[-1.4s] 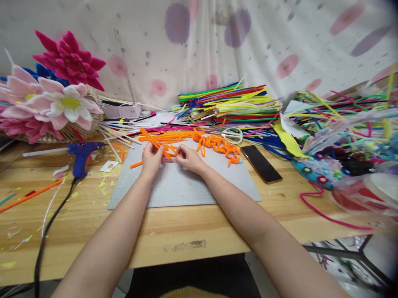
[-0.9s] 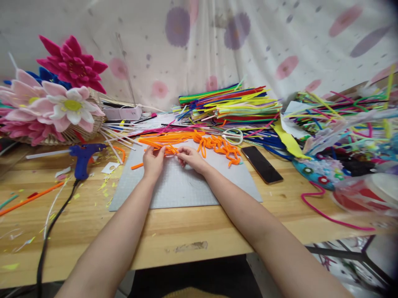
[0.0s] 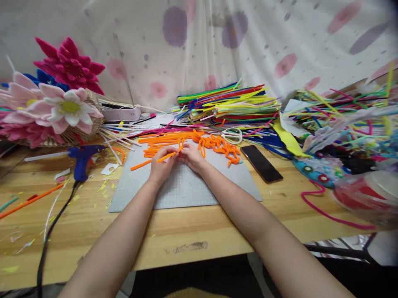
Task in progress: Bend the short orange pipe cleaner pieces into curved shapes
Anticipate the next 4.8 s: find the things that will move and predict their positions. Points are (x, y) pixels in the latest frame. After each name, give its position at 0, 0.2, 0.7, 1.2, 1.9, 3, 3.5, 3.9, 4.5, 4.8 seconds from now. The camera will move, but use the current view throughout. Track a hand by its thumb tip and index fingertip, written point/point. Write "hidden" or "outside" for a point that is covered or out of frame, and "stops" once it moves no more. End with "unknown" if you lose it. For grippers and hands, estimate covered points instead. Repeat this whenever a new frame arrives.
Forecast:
orange pipe cleaner bundle with long stems: (173, 153) (173, 152) (166, 149) (154, 146) (156, 148) (149, 152) (159, 146) (157, 149) (164, 149) (165, 150)
left hand: (177, 153)/(176, 152) (177, 154)/(176, 152) (160, 143)/(159, 144) (145, 141)/(143, 147) (147, 141)/(154, 141) (140, 143)/(143, 144) (169, 147)/(170, 149) (160, 147)/(160, 149) (169, 150)/(165, 151) (169, 150)/(168, 151)
right hand: (179, 152)/(181, 146) (183, 148)/(180, 143) (178, 153)/(181, 157) (177, 146)/(179, 152) (170, 158)/(169, 163) (167, 163)/(170, 167) (170, 155)/(171, 161) (175, 154)/(175, 154) (178, 149)/(180, 150) (172, 160)/(173, 159)

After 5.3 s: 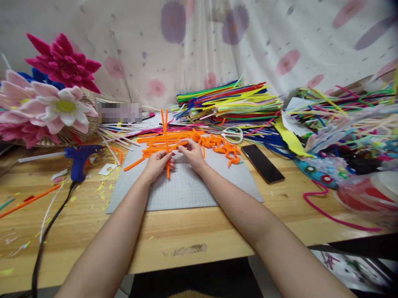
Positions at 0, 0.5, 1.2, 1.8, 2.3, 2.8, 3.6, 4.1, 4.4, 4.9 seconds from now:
orange pipe cleaner bundle with long stems: (168, 152) (172, 155) (171, 156) (175, 154) (175, 153) (177, 155) (175, 151) (171, 150) (172, 153) (167, 152)
short orange pipe cleaner piece: (180, 144) (183, 146) (198, 147) (181, 152) (181, 155) (179, 158) hidden hidden hidden hidden
left hand: (175, 153)/(174, 155) (178, 157)/(177, 161) (174, 159)/(174, 165) (177, 160)/(176, 166) (179, 155)/(177, 159) (178, 155)/(176, 160) (178, 151)/(175, 154) (172, 148)/(170, 148) (176, 152)/(174, 149) (173, 151)/(168, 149)
right hand: (178, 146)/(178, 144) (185, 142)/(185, 142) (203, 138)/(203, 138) (181, 148)/(182, 147) (180, 151)/(178, 149) (180, 142)/(180, 148) (175, 147)/(179, 145) (173, 151)/(176, 154) (173, 153)/(175, 153) (177, 149)/(176, 151)

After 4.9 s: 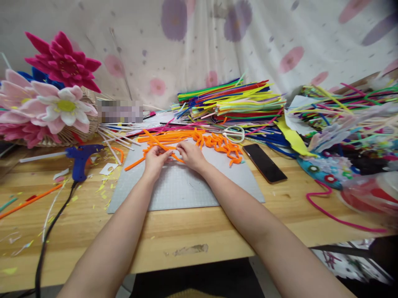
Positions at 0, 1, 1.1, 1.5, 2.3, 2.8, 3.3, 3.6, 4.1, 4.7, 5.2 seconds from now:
orange pipe cleaner bundle with long stems: (168, 151) (160, 151) (159, 150) (162, 151) (158, 151) (155, 152) (168, 150) (164, 150) stops
left hand: (174, 151)/(169, 149) (155, 142)/(153, 144) (151, 141)/(149, 144) (161, 143)/(160, 145) (151, 139)/(156, 144) (146, 139)/(151, 146) (167, 146)/(169, 146) (165, 143)/(165, 144) (166, 146)/(163, 152) (168, 145)/(167, 151) (168, 150)/(170, 150)
right hand: (178, 149)/(177, 151) (172, 157)/(178, 161) (172, 159)/(179, 162) (176, 154)/(181, 158) (168, 159)/(174, 166) (165, 163)/(172, 171) (174, 148)/(182, 157) (171, 151)/(178, 158) (166, 154)/(171, 165) (169, 159)/(171, 161) (172, 159)/(176, 162)

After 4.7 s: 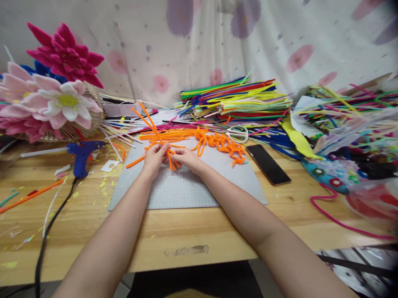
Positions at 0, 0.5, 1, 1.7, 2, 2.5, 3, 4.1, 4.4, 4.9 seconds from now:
orange pipe cleaner bundle with long stems: (167, 150) (168, 151) (169, 150) (169, 151) (168, 149) (159, 147) (162, 145) (162, 146) (138, 146) (144, 150)
left hand: (170, 143)/(169, 149) (170, 149)/(172, 148) (173, 149)/(171, 144) (174, 150)/(172, 147) (173, 148)/(169, 150) (157, 136)/(158, 144) (162, 138)/(164, 142) (166, 147)/(162, 150) (141, 144)/(137, 146) (145, 146)/(141, 146)
right hand: (171, 158)/(173, 160) (174, 158)/(177, 160) (172, 158)/(174, 161) (169, 153)/(172, 159) (164, 155)/(166, 158) (161, 153)/(165, 163) (169, 150)/(171, 160) (164, 156)/(169, 165) (173, 162)/(179, 169) (163, 153)/(167, 154)

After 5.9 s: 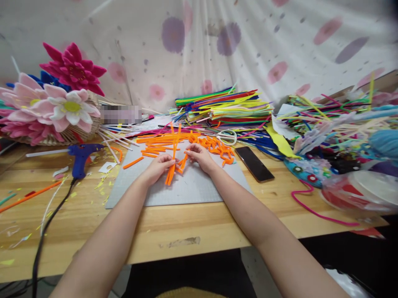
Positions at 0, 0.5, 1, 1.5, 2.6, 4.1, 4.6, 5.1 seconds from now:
orange pipe cleaner bundle with long stems: (173, 161) (179, 161) (177, 160) (174, 160) (180, 158) (189, 152) (175, 155) (173, 156)
short orange pipe cleaner piece: (185, 161) (185, 163) (184, 154) (186, 150) (185, 161) hidden hidden hidden
left hand: (178, 163)/(173, 163) (184, 163)/(179, 164) (182, 160)/(178, 161) (178, 160)/(175, 161) (183, 163)/(178, 165) (182, 157)/(181, 163) (178, 152)/(175, 154) (179, 155)/(175, 155)
right hand: (187, 152)/(188, 150) (184, 152)/(186, 148) (187, 154)/(185, 148) (193, 147)/(192, 144) (188, 153)/(185, 150) (192, 139)/(191, 146) (176, 156)/(177, 153) (177, 156)/(180, 157)

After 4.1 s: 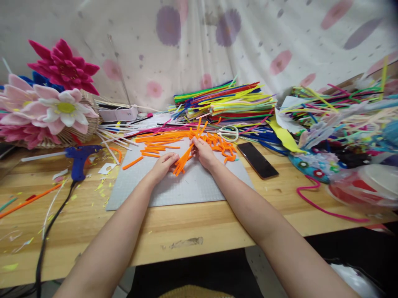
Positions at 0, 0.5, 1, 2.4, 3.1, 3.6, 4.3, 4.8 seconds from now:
orange pipe cleaner bundle with long stems: (189, 151) (174, 153) (173, 155) (169, 153) (168, 155) (171, 153) (166, 153) (168, 150)
left hand: (182, 156)/(181, 162) (177, 151)/(174, 153) (178, 154)/(175, 154) (166, 145)/(167, 148) (165, 146)/(167, 149) (169, 145)/(170, 148) (162, 143)/(162, 147) (169, 145)/(171, 149)
right hand: (192, 136)/(191, 144) (175, 155)/(177, 151) (176, 155)/(180, 156) (173, 159)/(179, 155) (171, 160)/(180, 166) (176, 155)/(182, 162) (174, 160)/(182, 165) (176, 154)/(180, 161)

